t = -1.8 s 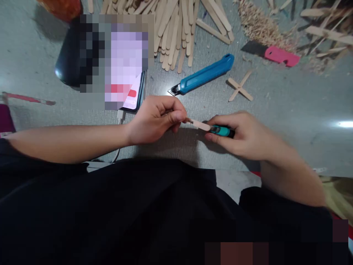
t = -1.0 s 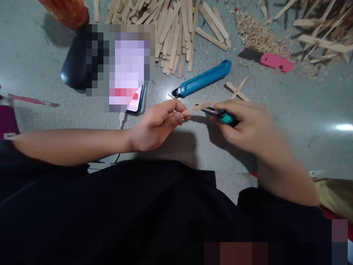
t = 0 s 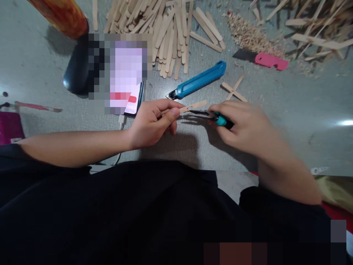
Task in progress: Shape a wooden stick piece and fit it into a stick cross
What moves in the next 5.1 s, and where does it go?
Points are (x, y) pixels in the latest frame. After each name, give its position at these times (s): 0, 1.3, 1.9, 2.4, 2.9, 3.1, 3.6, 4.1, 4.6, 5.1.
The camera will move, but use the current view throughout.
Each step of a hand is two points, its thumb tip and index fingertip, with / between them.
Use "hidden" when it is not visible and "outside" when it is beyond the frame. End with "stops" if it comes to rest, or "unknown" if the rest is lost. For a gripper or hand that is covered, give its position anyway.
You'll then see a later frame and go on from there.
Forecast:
notched wooden craft stick: (189, 108) (194, 166) (180, 176) (186, 148) (203, 114) (207, 113) (209, 95) (204, 107) (234, 86) (210, 104)
teal-handled needle-nose pliers: (218, 119) (240, 96) (279, 85) (346, 60) (249, 77) (279, 68) outside outside (341, 47) (232, 102)
wooden stick cross: (233, 90) (233, 90) (233, 90) (233, 90) (233, 90) (249, 78) outside outside (296, 58) (223, 104)
left hand: (188, 107)/(186, 115) (189, 162)/(177, 168) (171, 168)/(177, 169) (179, 143)/(179, 142) (193, 106)/(194, 108) (196, 105)/(199, 107) (200, 85)/(200, 91) (192, 97)/(195, 100) (219, 88)/(222, 90) (210, 112)/(197, 107)
right hand: (214, 123)/(203, 117) (227, 101)/(225, 85) (245, 89)/(253, 69) (293, 64)/(310, 42) (230, 88)/(231, 72) (239, 80)/(248, 62) (328, 34)/outside (310, 42)/outside (281, 66)/(300, 44) (221, 109)/(217, 101)

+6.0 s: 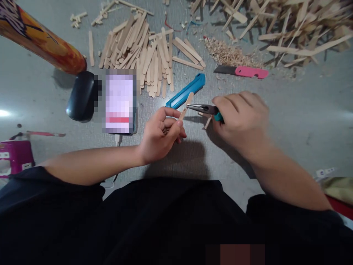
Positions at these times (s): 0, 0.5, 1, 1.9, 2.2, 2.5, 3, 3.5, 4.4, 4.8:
notched wooden craft stick: (185, 110) (185, 108) (184, 108) (186, 114) (186, 112) (176, 107) (177, 104) (178, 106) (180, 105) (181, 105)
teal-handled needle-nose pliers: (216, 113) (216, 125) (232, 100) (234, 89) stops
blue utility knife: (185, 92) (185, 92) (185, 92) (185, 92) (174, 98) (214, 72) (208, 115) (209, 115) (213, 116) (219, 110)
left hand: (186, 119)/(178, 120) (187, 117)/(177, 117) (184, 116)/(177, 117) (183, 121)/(180, 121) (185, 119)/(183, 125) (181, 115)/(179, 122) stops
right hand: (215, 110)/(208, 107) (213, 120)/(206, 121) (227, 104)/(221, 93) (222, 94)/(221, 82) (182, 95)/(175, 92) (214, 86)/(212, 71) (209, 123)/(206, 108) (210, 123)/(207, 108) (210, 124)/(214, 110) (215, 120)/(221, 103)

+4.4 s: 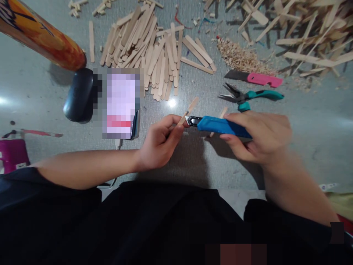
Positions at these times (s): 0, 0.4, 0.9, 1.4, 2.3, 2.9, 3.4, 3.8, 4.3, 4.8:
notched wooden craft stick: (187, 114) (189, 114) (189, 115) (190, 116) (189, 120) (189, 121) (189, 120) (188, 119) (190, 118) (188, 116)
blue utility knife: (221, 126) (229, 121) (226, 123) (257, 103) (270, 97) (233, 125) (235, 126) (237, 128) (239, 124) (235, 130)
right hand: (218, 135)/(223, 119) (223, 130)/(231, 113) (223, 132)/(229, 116) (243, 119)/(257, 95) (245, 113)/(254, 91) (221, 129)/(220, 113) (224, 128)/(224, 112) (222, 129)/(229, 116) (224, 126)/(232, 111) (219, 133)/(226, 119)

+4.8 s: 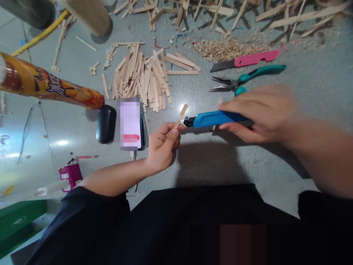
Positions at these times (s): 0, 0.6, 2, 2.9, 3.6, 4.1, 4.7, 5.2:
notched wooden craft stick: (180, 118) (179, 119) (181, 121) (185, 130) (186, 126) (184, 126) (185, 124) (195, 141)
blue utility knife: (218, 119) (219, 113) (218, 123) (225, 112) (222, 119) (223, 117) (225, 115) (225, 94)
left hand: (181, 126)/(185, 131) (181, 127)/(184, 130) (182, 129)/(182, 134) (182, 133)/(187, 137) (183, 132)/(189, 137) (184, 131)/(189, 136) (183, 130)/(187, 134) (188, 142)/(195, 144)
right hand: (217, 125)/(218, 110) (217, 121)/(217, 107) (219, 131)/(219, 116) (229, 119)/(225, 106) (222, 128)/(218, 113) (226, 126)/(219, 108) (227, 124)/(224, 106) (228, 102)/(222, 84)

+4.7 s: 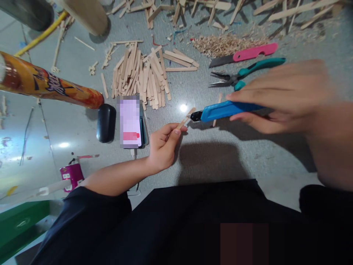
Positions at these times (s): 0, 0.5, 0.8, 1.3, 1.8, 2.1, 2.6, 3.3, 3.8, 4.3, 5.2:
notched wooden craft stick: (185, 120) (195, 136) (196, 129) (193, 128) (163, 120) (163, 130) (161, 129) (187, 128) (189, 127) (190, 127) (189, 130)
blue utility knife: (225, 110) (224, 89) (219, 88) (200, 90) stops
wooden stick cross: (217, 110) (217, 110) (217, 110) (217, 110) (207, 131) (198, 144) (195, 137) (213, 125) (204, 135) (207, 130) (197, 135)
left hand: (182, 125)/(187, 130) (188, 138)/(195, 140) (186, 132)/(194, 129) (185, 130)/(191, 127) (175, 127)/(172, 135) (196, 142)/(174, 138) (190, 136)/(171, 137) (186, 137)/(184, 144) (187, 137)/(186, 143) (188, 134)/(185, 142) (189, 137)/(187, 145)
right hand: (227, 119)/(223, 100) (227, 97)/(221, 79) (225, 91)/(221, 80) (219, 109)/(219, 114) (214, 130)/(206, 136) (205, 143)/(201, 148) (201, 142)/(196, 129) (214, 130)/(222, 121) (205, 140)/(213, 130) (208, 134)/(218, 126) (197, 141)/(203, 133)

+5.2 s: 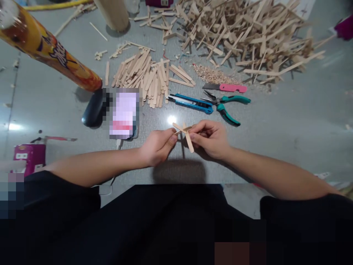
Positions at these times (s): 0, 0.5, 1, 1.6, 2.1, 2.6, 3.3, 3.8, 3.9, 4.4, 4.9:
left hand: (178, 136)/(174, 145) (179, 133)/(176, 141) (179, 135)/(181, 140) (179, 134)/(181, 140) (180, 137)/(182, 141) (180, 138)/(180, 142) (177, 137)/(181, 140) (176, 138)/(181, 140) (177, 140)/(182, 141) (178, 136)/(179, 135) (178, 135)/(177, 136)
right hand: (185, 139)/(190, 136) (182, 141)/(189, 137) (180, 143)/(186, 140) (179, 144)/(187, 140) (184, 141)/(186, 143) (184, 141)/(184, 144) (183, 140)/(184, 142) stops

